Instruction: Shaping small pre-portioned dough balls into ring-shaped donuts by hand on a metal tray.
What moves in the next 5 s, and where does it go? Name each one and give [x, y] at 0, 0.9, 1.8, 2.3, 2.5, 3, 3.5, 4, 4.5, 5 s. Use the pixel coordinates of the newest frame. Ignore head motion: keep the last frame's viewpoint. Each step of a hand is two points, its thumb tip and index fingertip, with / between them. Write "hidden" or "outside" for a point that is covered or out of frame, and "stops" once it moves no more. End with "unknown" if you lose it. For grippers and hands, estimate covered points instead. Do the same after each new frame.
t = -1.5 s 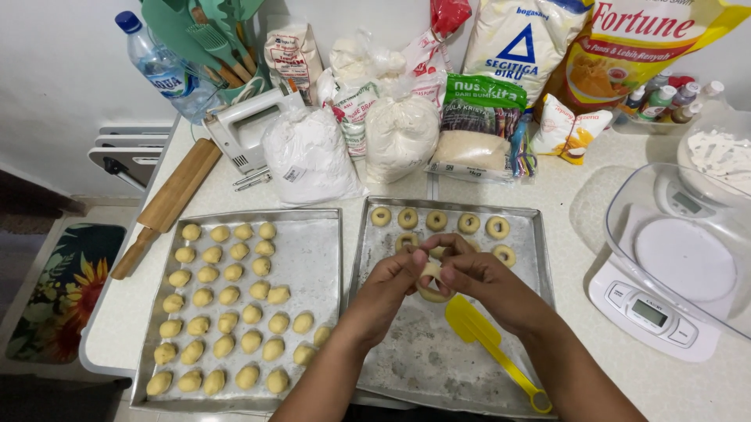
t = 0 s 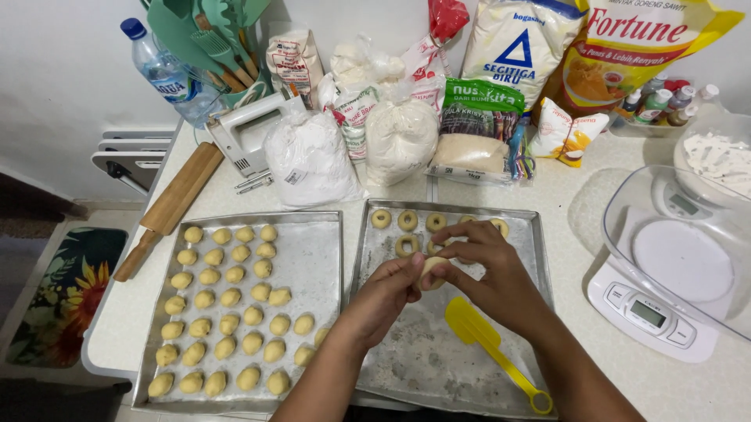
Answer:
ring-shaped piece of dough: [432, 271] [435, 275] [431, 280] [438, 293] [442, 279] [438, 273] [441, 265] [422, 258] [395, 241] [371, 246]
left hand: [420, 255]/[419, 286] [423, 256]/[441, 280] [423, 256]/[442, 287] [439, 265]/[438, 300] [437, 267]/[433, 308] [411, 251]/[439, 273] [422, 265]/[430, 283] [402, 245]/[425, 256] [356, 243]/[362, 233] [336, 244]/[343, 241]
right hand: [436, 269]/[428, 269] [446, 270]/[433, 252] [438, 275]/[417, 261] [433, 283]/[434, 302] [436, 275]/[434, 295] [458, 254]/[446, 278] [459, 249]/[443, 270] [426, 251]/[427, 240] [395, 230]/[400, 223] [373, 231]/[372, 233]

